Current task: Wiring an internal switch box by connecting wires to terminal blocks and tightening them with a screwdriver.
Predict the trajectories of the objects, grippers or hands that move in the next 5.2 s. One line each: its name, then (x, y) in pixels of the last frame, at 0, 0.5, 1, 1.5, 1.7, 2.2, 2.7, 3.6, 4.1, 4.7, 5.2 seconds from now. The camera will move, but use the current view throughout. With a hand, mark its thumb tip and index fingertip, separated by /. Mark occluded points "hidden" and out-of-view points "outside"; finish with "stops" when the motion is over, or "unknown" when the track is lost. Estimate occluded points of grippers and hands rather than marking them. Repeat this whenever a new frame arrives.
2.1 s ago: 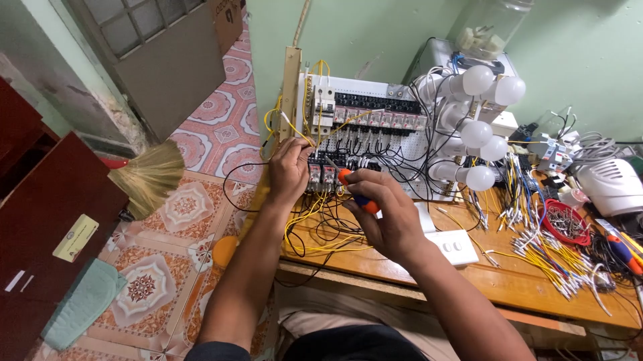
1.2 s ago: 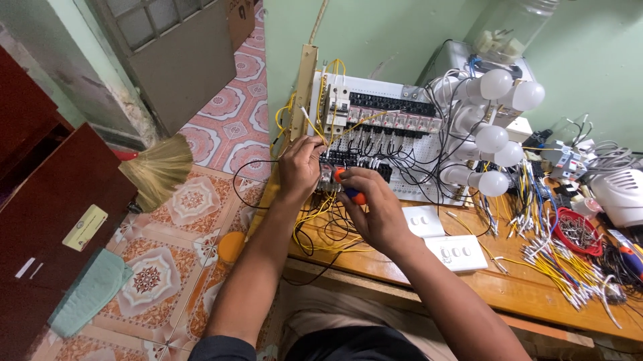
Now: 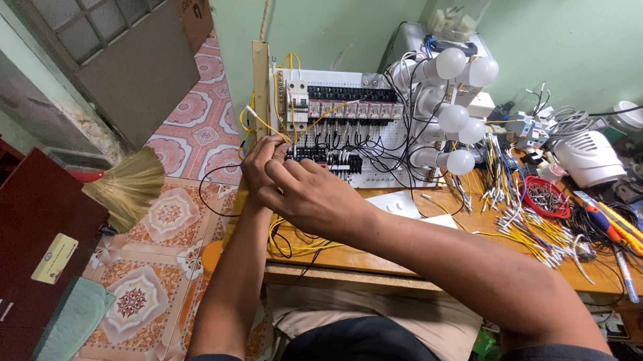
orange and blue screwdriver: hidden hidden hidden hidden hidden (289, 160) (317, 142) (316, 147) (315, 150) (306, 155) (302, 153)
yellow wire with white ferrule: (267, 125) (266, 126) (266, 124) (271, 122) (269, 123) (271, 121) (271, 124) (278, 125) (281, 125) (274, 124) (281, 118)
right hand: (282, 193)/(270, 189) (279, 190)/(269, 184) (280, 186)/(271, 182) (278, 190)/(270, 186) (275, 192)/(270, 189) (291, 181)/(297, 177) (321, 150)/(323, 155) (322, 156)/(322, 157) (317, 161)/(321, 161) (315, 168)/(316, 168) (312, 165)/(303, 163)

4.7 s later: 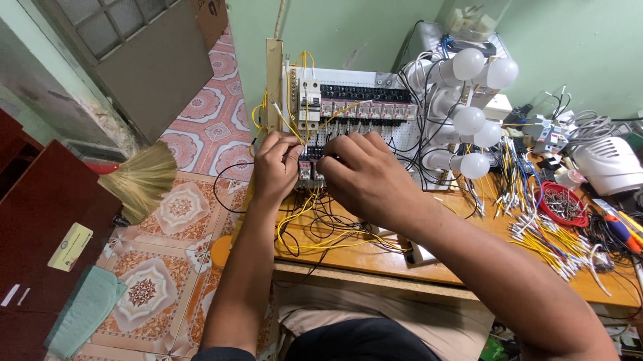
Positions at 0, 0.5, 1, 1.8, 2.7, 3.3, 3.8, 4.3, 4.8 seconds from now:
orange and blue screwdriver: (320, 157) (316, 155) (313, 162) hidden (302, 169) stops
right hand: (328, 170)/(329, 171) (324, 167)/(316, 165) (319, 175)/(317, 172) (310, 182)/(313, 178) (306, 184)/(292, 167) (306, 184)/(294, 166) (298, 185)/(287, 174) (306, 186)/(293, 158) (299, 180)/(296, 170)

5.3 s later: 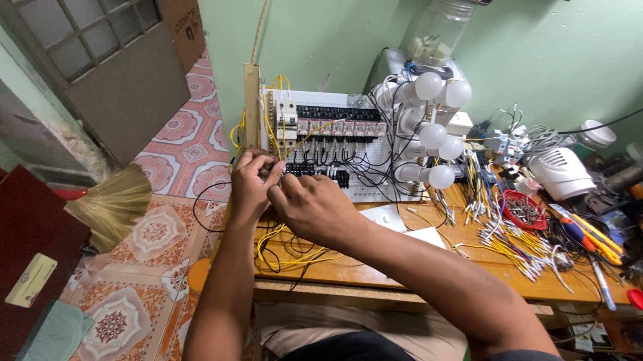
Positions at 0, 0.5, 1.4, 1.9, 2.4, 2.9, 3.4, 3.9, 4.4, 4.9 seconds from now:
yellow wire with white ferrule: (270, 132) (263, 130) (249, 137) (292, 141) (299, 141) (317, 159) (312, 172) (319, 153) (258, 113) (257, 115)
left hand: (280, 162)/(275, 162) (284, 164)/(277, 163) (277, 163)/(274, 161) (296, 163)/(287, 146) (298, 162)/(287, 150) (314, 164)/(305, 158) (306, 168)/(301, 156) (323, 165)/(320, 150) (286, 142)/(279, 141) (276, 144)/(268, 141)
right hand: (281, 200)/(284, 195) (282, 208)/(282, 190) (490, 163)/(478, 164) (490, 163)/(478, 167) (494, 160)/(482, 163) (488, 159)/(477, 162) (483, 159)/(475, 161) (481, 160)/(473, 161) stops

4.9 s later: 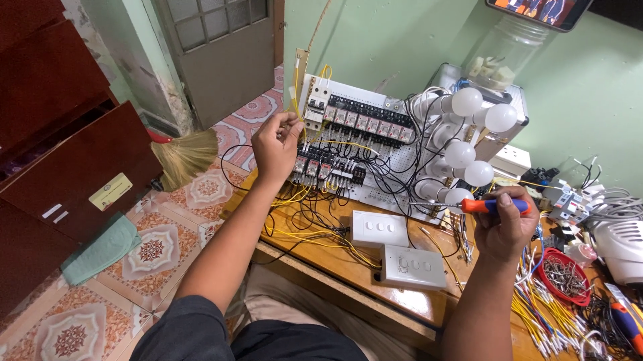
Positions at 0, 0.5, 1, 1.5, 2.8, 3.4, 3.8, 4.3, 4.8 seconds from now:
orange and blue screwdriver: (471, 207) (470, 206) (469, 206) (469, 206) (413, 159) (384, 150) (383, 152) (388, 152) (441, 224)
yellow wire with white ferrule: (349, 143) (365, 149) (364, 154) (368, 147) (357, 142) (358, 147) (362, 151) (359, 148) (349, 150)
left hand: (301, 123)/(296, 119) (360, 159)/(364, 140) (364, 152)/(360, 146) (365, 149)/(362, 148) (355, 148)/(352, 147) (358, 150)/(357, 148) (361, 155)/(358, 152) (360, 151)/(354, 151) (347, 151)/(344, 153)
right hand: (502, 198)/(496, 198) (500, 198)/(494, 198) (501, 197)/(494, 197) (502, 198)/(496, 198) (390, 154)/(395, 146) (369, 148)/(369, 141) (370, 152)/(370, 145) (372, 149)/(374, 141) (405, 202)/(411, 195)

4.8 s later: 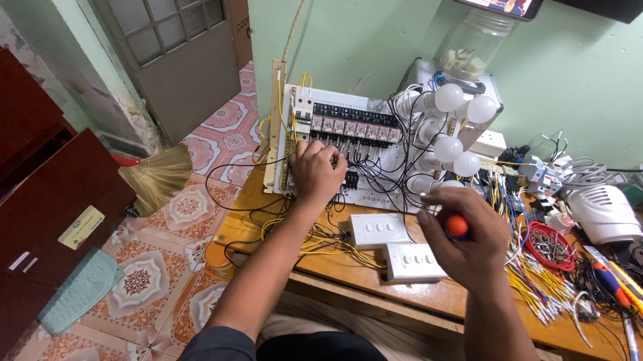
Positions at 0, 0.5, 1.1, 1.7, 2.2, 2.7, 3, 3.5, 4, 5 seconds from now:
orange and blue screwdriver: (455, 227) (468, 294) (439, 238) (383, 177) (361, 152) (355, 148) (354, 146) (352, 144) hidden hidden
right hand: (416, 208)/(422, 201) (432, 280)/(439, 265) (412, 234)/(422, 217) (365, 183)/(372, 161) (360, 158)/(358, 143) (352, 153)/(352, 141) (351, 154)/(347, 150) (346, 158)/(339, 149) (350, 152)/(347, 145) (341, 148)/(340, 140)

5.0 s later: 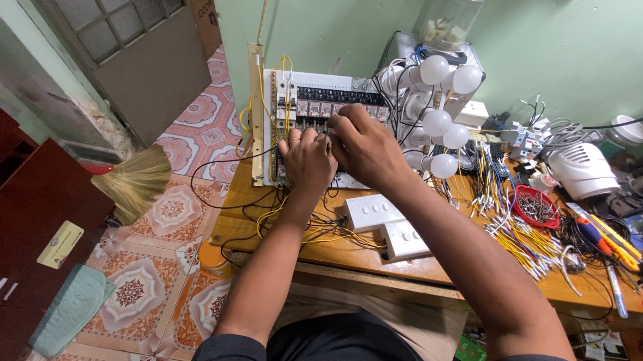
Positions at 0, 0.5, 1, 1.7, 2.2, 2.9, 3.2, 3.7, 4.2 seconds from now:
orange and blue screwdriver: hidden hidden (371, 126) (376, 139) (375, 143) (376, 145) (376, 145) (375, 146) (360, 135)
right hand: (332, 134)/(331, 125) (333, 136)/(330, 131) (380, 126)/(378, 122) (385, 138)/(385, 136) (386, 141)/(385, 140) (386, 144)/(386, 143) (386, 144)/(385, 144) (385, 145)/(384, 144) (363, 142)/(362, 142)

